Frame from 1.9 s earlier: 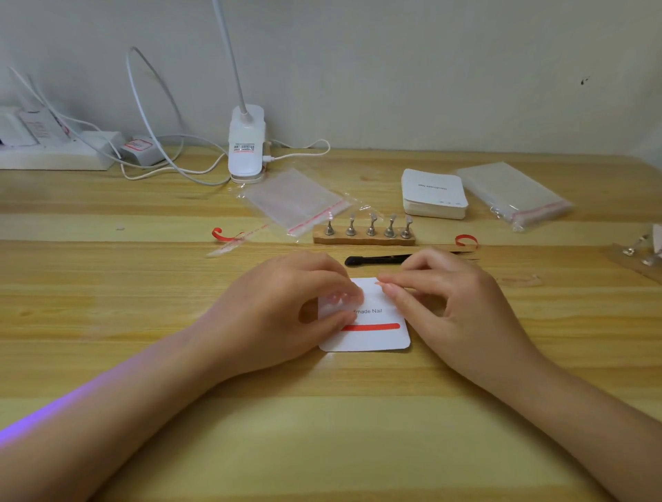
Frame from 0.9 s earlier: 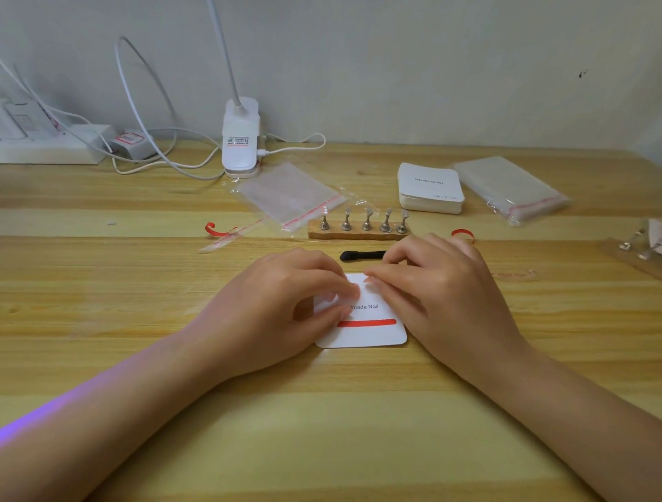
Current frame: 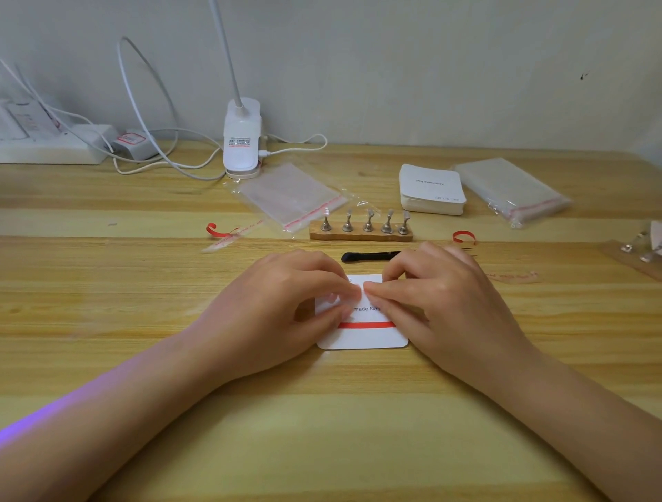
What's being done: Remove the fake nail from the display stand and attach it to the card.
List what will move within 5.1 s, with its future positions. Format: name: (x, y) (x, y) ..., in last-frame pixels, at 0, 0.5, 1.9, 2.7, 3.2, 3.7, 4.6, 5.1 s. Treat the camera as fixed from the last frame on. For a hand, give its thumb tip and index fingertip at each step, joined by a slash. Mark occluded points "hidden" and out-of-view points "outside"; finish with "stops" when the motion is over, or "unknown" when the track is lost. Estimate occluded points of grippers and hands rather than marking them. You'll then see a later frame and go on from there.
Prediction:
white Handmade Nail display card: (362, 312) (361, 312) (355, 300) stops
small pink fake nail: (326, 211) (326, 211) (326, 211) (326, 212) (325, 208) (331, 202) (378, 230) (378, 271)
left hand: (357, 306)/(360, 296) (355, 304)/(360, 298) (336, 223)/(323, 211) (334, 212)/(332, 214) (341, 215)/(334, 215) (342, 215)/(334, 216) (331, 215)/(323, 185) (365, 291)/(373, 282)
right hand: (375, 286)/(374, 296) (377, 298)/(374, 308) (356, 210)/(346, 206) (321, 209)/(318, 203) (317, 193)/(316, 205) (329, 187)/(323, 199) (374, 233)/(365, 228) (376, 275)/(368, 260)

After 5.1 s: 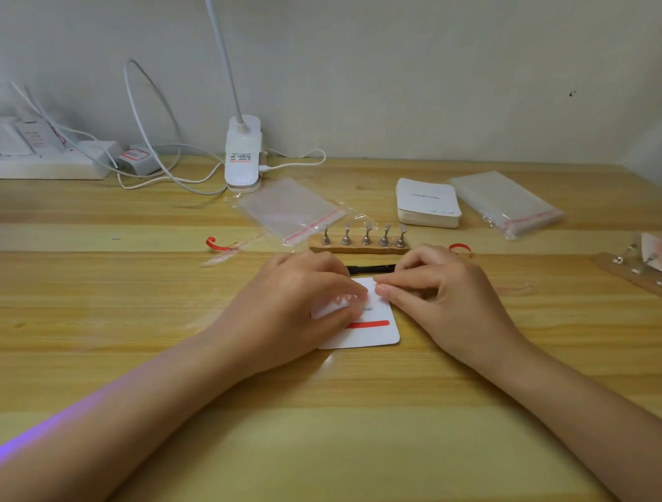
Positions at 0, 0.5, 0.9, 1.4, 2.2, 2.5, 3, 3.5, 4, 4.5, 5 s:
left hand: (363, 305)/(371, 296) (364, 305)/(373, 298) (366, 306)/(373, 297) (366, 303)/(374, 295) (341, 331)/(331, 319) stops
right hand: (373, 288)/(366, 273) (371, 295)/(366, 294) (381, 296)/(370, 300) (385, 295)/(362, 296) (336, 325)/(337, 330) (331, 323)/(331, 329) (338, 322)/(335, 324) (325, 325)/(329, 330) (331, 320)/(333, 326) (334, 316)/(340, 322) (321, 322)/(331, 326)

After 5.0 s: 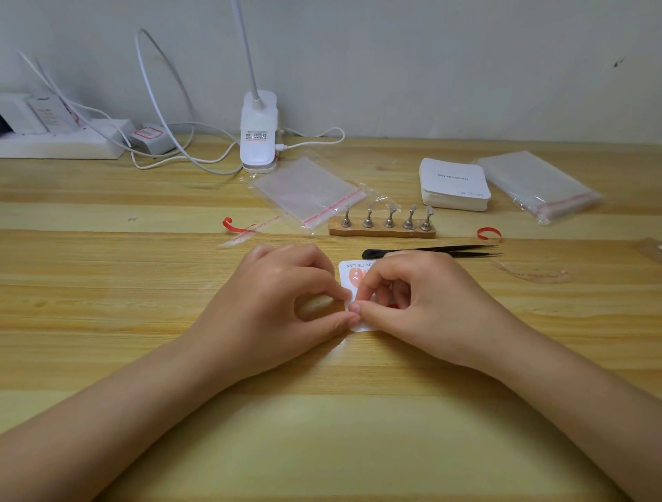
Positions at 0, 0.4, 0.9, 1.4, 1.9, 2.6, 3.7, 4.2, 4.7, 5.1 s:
white Handmade Nail display card: (379, 295) (390, 295) (391, 296) (392, 295) (387, 257) (368, 241) (376, 258) (377, 258) (378, 260) (374, 256)
pink fake nail: hidden (398, 276) (398, 276) (399, 276) (401, 236) (378, 219) (388, 238) (389, 240) (392, 245) (387, 239)
small pink fake nail: hidden (410, 276) (410, 276) (411, 275) (413, 235) hidden (401, 238) (402, 240) (406, 246) (401, 240)
black tweezers: (430, 250) (430, 250) (443, 245) (496, 295) (501, 285) (512, 275) (466, 339) (468, 331) (470, 322) (474, 319)
red tape backing strip: (367, 309) (367, 309) (367, 309) (396, 307) (387, 272) (372, 259) (376, 277) (375, 277) (370, 278) (369, 275)
left hand: (367, 317)/(358, 302) (365, 317)/(360, 301) (365, 319)/(352, 324) (397, 355)/(352, 320) (375, 303)/(357, 264) (352, 273)/(383, 254) (354, 289)/(387, 276) (349, 286)/(392, 276) (348, 286)/(395, 275) (348, 283)/(389, 282)
right hand: (345, 306)/(355, 312) (432, 228)/(417, 225) (464, 241)/(466, 240) (417, 265)/(442, 283) (412, 273)/(454, 268) (483, 203)/(379, 215) (368, 280)/(389, 301) unknown

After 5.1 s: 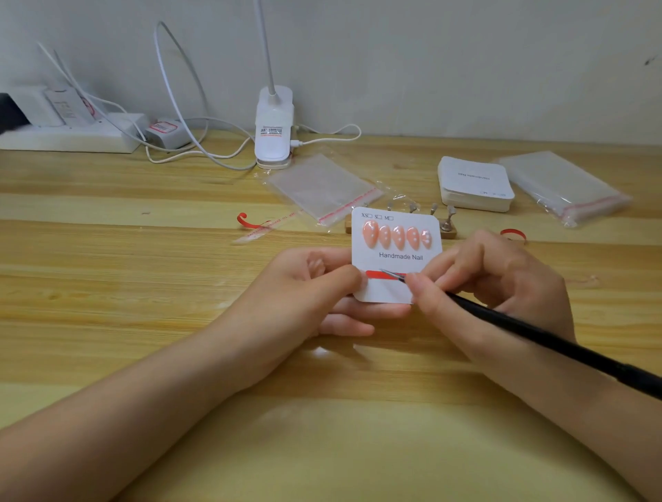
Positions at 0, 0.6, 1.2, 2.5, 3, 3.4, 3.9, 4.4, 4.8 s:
white Handmade Nail display card: (397, 256) (399, 260) (402, 262) (401, 260) (399, 257) (398, 248) (391, 239) (391, 244) (395, 238)
pink fake nail: (413, 237) (415, 239) (418, 244) (415, 241) (414, 237) (410, 226) (404, 215) (403, 220) (409, 214)
small pink fake nail: (427, 239) (428, 241) (432, 244) (429, 241) (426, 237) (423, 225) (418, 213) (417, 220) (426, 212)
black tweezers: (512, 325) (505, 336) (502, 353) (488, 363) (511, 349) (589, 259) (462, 294) (438, 299) (438, 299)
red tape backing strip: (391, 275) (397, 279) (397, 282) (396, 279) (399, 277) (402, 267) (398, 257) (399, 261) (405, 261)
left hand: (368, 283)/(413, 282) (368, 285)/(419, 286) (375, 290)/(418, 285) (370, 287)/(423, 293) (367, 285)/(413, 276) (368, 277)/(405, 263) (371, 264)/(401, 250) (365, 275)/(401, 255) (381, 277)/(400, 257)
right hand: (400, 280)/(440, 292) (397, 286)/(433, 300) (398, 295)/(424, 317) (395, 290)/(422, 313) (424, 268)/(448, 298) (523, 194)/(501, 200) (455, 308)/(456, 302) (461, 267)/(439, 274) (442, 262)/(439, 295)

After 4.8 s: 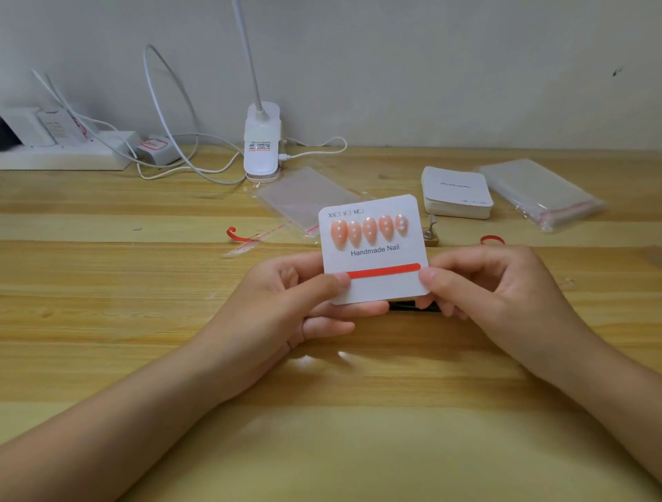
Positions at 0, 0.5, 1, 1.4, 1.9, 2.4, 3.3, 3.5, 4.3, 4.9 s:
white Handmade Nail display card: (373, 249) (368, 247) (375, 253) (380, 257) (377, 254) (380, 254) (375, 251) (376, 250) (378, 246) (410, 225)
pink fake nail: (386, 227) (384, 226) (384, 233) (390, 237) (388, 234) (389, 234) (386, 231) (387, 230) (388, 226) (428, 205)
small pink fake nail: (401, 225) (399, 226) (397, 232) (400, 235) (399, 233) (400, 232) (399, 232) (399, 230) (402, 226) (443, 205)
red tape backing strip: (384, 271) (372, 268) (400, 271) (400, 274) (401, 272) (402, 271) (394, 272) (396, 269) (390, 266) (365, 230)
left hand: (362, 287)/(380, 267) (327, 247)/(333, 200) (396, 270)/(388, 276) (393, 269)/(378, 279) (389, 270)/(384, 274) (383, 273)/(367, 282) (384, 273)/(393, 280) (408, 281)/(396, 279) (386, 260)/(378, 273) (334, 221)/(340, 233)
right hand: (418, 271)/(415, 303) (401, 276)/(394, 292) (395, 277)/(384, 292) (395, 279)/(386, 298) (395, 278)/(384, 295) (395, 278)/(383, 293) (394, 277)/(382, 284) (393, 277)/(381, 283) (396, 273)/(386, 283) (442, 246)/(435, 258)

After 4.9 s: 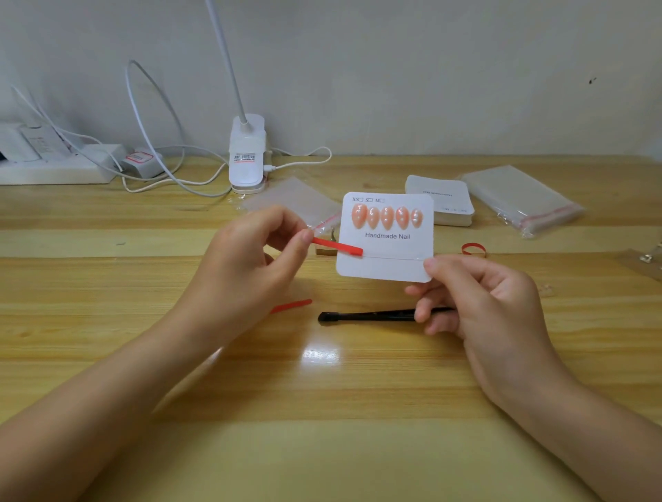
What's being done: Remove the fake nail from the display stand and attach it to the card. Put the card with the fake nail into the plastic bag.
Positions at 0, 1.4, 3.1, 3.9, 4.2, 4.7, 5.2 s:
white Handmade Nail display card: (386, 237) (408, 376) hidden hidden hidden hidden hidden
pink fake nail: (402, 217) (415, 348) hidden hidden hidden hidden hidden
small pink fake nail: (417, 217) (429, 344) hidden hidden hidden hidden hidden
red tape backing strip: (337, 245) (552, 250) hidden hidden hidden hidden hidden
left hand: (312, 234)/(317, 247) (373, 252)/(404, 230) outside/(13, 222) outside outside outside outside
right hand: (419, 257)/(408, 270) (448, 376)/(463, 424) (76, 252)/(96, 267) outside outside outside outside

